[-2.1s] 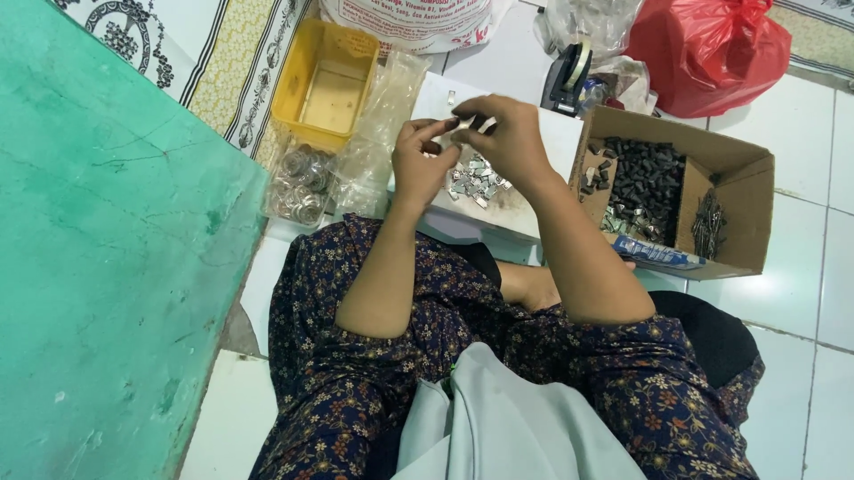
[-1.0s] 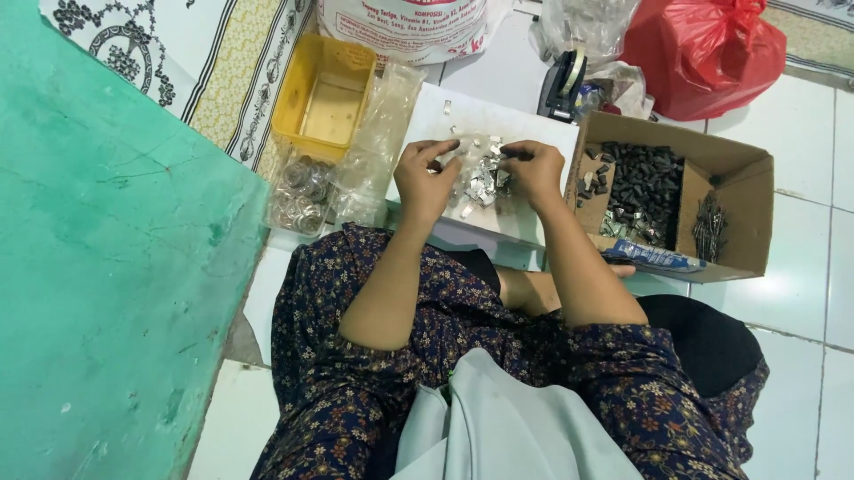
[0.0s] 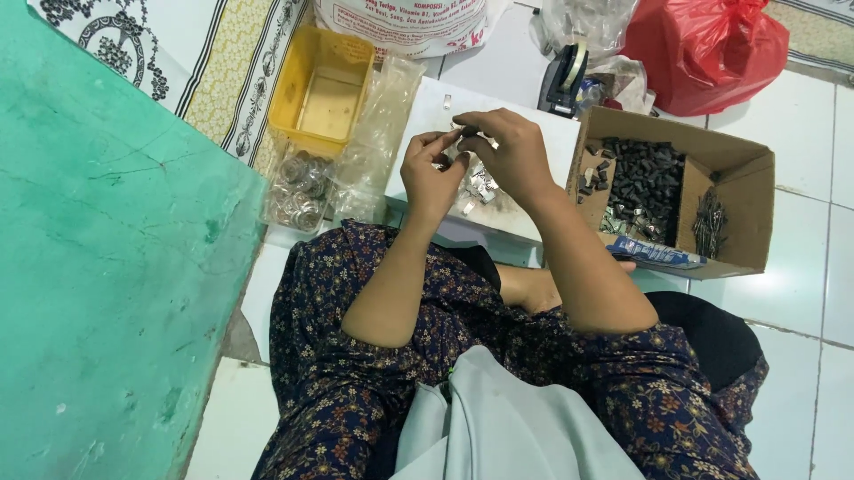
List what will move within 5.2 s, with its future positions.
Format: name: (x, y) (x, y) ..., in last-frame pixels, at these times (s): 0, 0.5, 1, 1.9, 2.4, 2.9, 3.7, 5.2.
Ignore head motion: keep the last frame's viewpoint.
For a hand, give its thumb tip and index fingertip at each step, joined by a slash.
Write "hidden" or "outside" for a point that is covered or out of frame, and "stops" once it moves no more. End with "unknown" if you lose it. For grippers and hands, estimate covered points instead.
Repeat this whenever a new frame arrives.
small clear plastic bag: (463, 149) (456, 143) (408, 121) (459, 146) (457, 153) (461, 148) (456, 151) (475, 148)
left hand: (463, 156)/(455, 130) (444, 147)/(440, 122) (391, 131)/(387, 108) (434, 153)/(442, 135) (435, 158)/(440, 144) (445, 158)/(443, 137) (452, 160)/(444, 132) (457, 161)/(457, 134)
right hand: (465, 138)/(460, 119) (488, 76)/(487, 64) (411, 145)/(423, 141) (458, 157)/(461, 145) (473, 155)/(468, 137) (492, 122)/(493, 97) (459, 128)/(449, 103) (507, 148)/(510, 133)

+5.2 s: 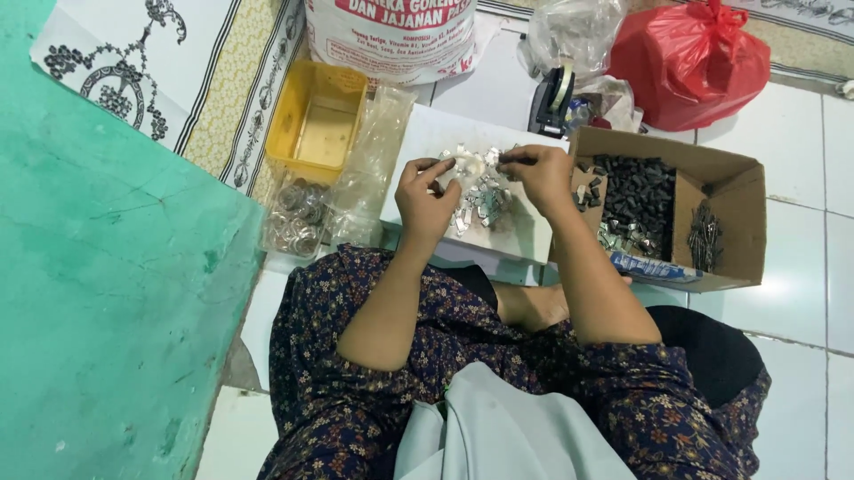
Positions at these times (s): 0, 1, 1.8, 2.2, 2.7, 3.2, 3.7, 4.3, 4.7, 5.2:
small clear plastic bag: (467, 172) (465, 170) (467, 172) (468, 174) (478, 171) (456, 175) (451, 182) (464, 174) stops
left hand: (450, 185)/(449, 159) (449, 182)/(448, 155) (446, 181)/(449, 155) (450, 183)/(451, 157) (464, 181)/(463, 155) (453, 178)/(448, 152) (430, 183)/(428, 158) (442, 186)/(445, 155) (448, 186)/(450, 155) (446, 196)/(445, 169)
right hand: (500, 170)/(502, 156) (476, 146)/(476, 133) (479, 202)/(486, 173) (490, 185)/(491, 166) (485, 138)/(492, 112) (464, 166)/(461, 154) (476, 153)/(476, 130) (468, 204)/(479, 174) (472, 199)/(475, 182) (494, 158)/(503, 139)

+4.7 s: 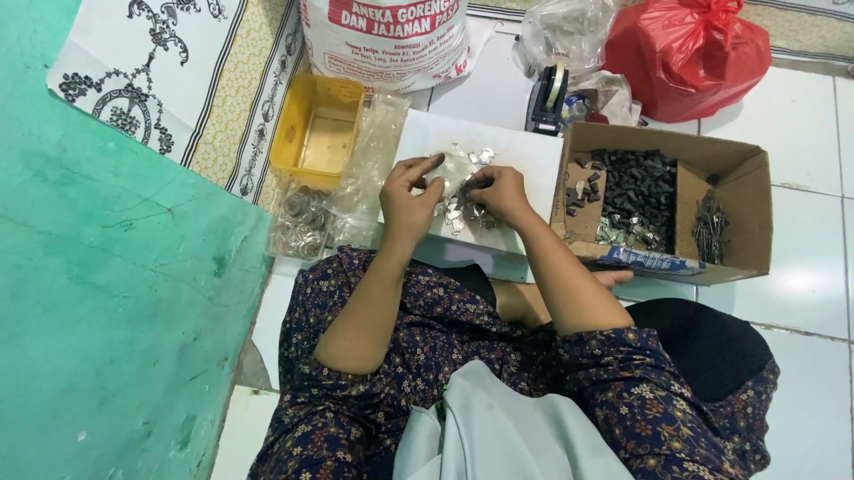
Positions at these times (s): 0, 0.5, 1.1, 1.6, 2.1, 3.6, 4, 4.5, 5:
small clear plastic bag: (454, 173) (450, 177) (437, 187) (444, 173) (456, 179) (440, 179) (443, 172) stops
left hand: (437, 184)/(437, 154) (438, 194)/(435, 168) (428, 186)/(421, 159) (430, 188)/(425, 158) (444, 191)/(440, 162) (443, 190)/(433, 164) stops
right hand: (468, 197)/(470, 181) (481, 155)/(489, 136) (435, 169)/(431, 153) (453, 194)/(458, 170) (473, 190)/(468, 175) (445, 174)/(434, 157) (477, 172)/(475, 154) (461, 207)/(473, 179) (473, 208)/(473, 192)

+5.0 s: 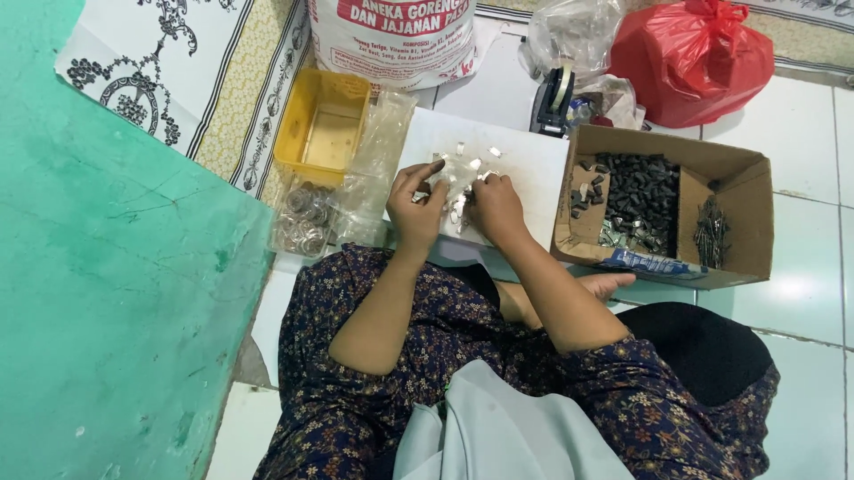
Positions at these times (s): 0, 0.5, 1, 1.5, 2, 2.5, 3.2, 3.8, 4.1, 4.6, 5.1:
small clear plastic bag: (455, 176) (454, 175) (445, 189) (443, 189) (461, 169) (497, 194) (490, 195) (505, 197) (498, 197) (503, 189) (490, 192)
left hand: (442, 186)/(439, 160) (445, 179)/(434, 170) (435, 178)/(422, 157) (436, 184)/(427, 159) (442, 171)/(433, 152) (447, 193)/(445, 176) (446, 173)/(434, 154) (499, 184)/(513, 168) (443, 164)/(442, 136) (456, 189)/(455, 180) (443, 173)/(438, 165)
right hand: (477, 208)/(477, 193) (507, 174)/(504, 162) (455, 181)/(442, 164) (444, 178)/(432, 154) (479, 162)/(483, 148) (512, 175)/(517, 168) (506, 181)/(508, 177) (507, 182)/(509, 177) (518, 178)/(519, 172) (524, 180)/(528, 174) (513, 185)/(514, 177)

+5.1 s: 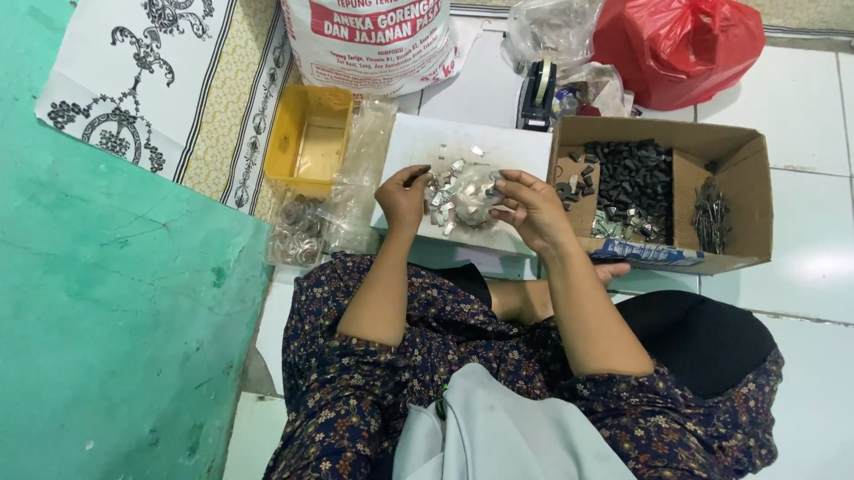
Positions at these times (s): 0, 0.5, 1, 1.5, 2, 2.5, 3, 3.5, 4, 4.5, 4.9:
small clear plastic bag: (474, 193) (486, 202) (488, 202) (484, 191) (475, 196) (478, 195) (482, 201) (477, 191) (459, 183) (437, 175) (431, 177)
left hand: (431, 177)/(425, 169) (486, 169)/(492, 159) (490, 188)/(487, 178) (448, 200)/(428, 167) (446, 192)/(441, 178) (439, 159)/(425, 150) (480, 189)/(483, 169) (425, 188)/(412, 167) (448, 188)/(445, 175) (434, 163)/(416, 172) (417, 162)/(419, 167)
right hand: (496, 184)/(497, 177) (491, 188)/(493, 182) (496, 191)/(497, 183) (502, 183)/(505, 176) (498, 190)/(497, 179) (497, 189)/(498, 179) (493, 189)/(495, 179) (501, 184)/(501, 175) (477, 180)/(478, 170) (467, 159)/(463, 143) (458, 189)/(449, 185)

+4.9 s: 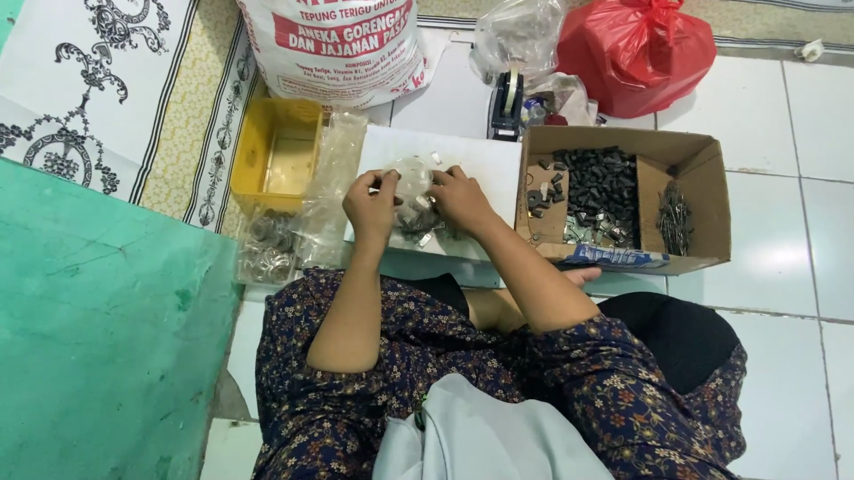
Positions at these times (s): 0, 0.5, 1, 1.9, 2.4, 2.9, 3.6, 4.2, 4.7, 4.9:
small clear plastic bag: (411, 189) (399, 186) (399, 192) (393, 183) (355, 167) (393, 174) (390, 182) (387, 185) (391, 189) (388, 192)
pile of small shiny metal pieces: (420, 229) (420, 229) (420, 229) (420, 229) (439, 209) (419, 219) (433, 218) (433, 218) (433, 218) (421, 216)
left hand: (396, 174)/(398, 179) (382, 180)/(375, 177) (381, 173)/(384, 173) (373, 168)/(370, 160) (330, 164)/(329, 150) (393, 169)/(375, 154) (389, 184)/(376, 161) (382, 183)/(372, 156) (379, 191)/(376, 164) (374, 182)/(370, 158)
right hand: (438, 200)/(429, 195) (440, 207)/(437, 194) (398, 169)/(397, 150) (427, 160)/(426, 143) (396, 224)/(388, 213) (431, 240)/(423, 207) (451, 185)/(447, 171) (395, 162)/(383, 140) (434, 201)/(433, 177) (425, 212)/(423, 197)

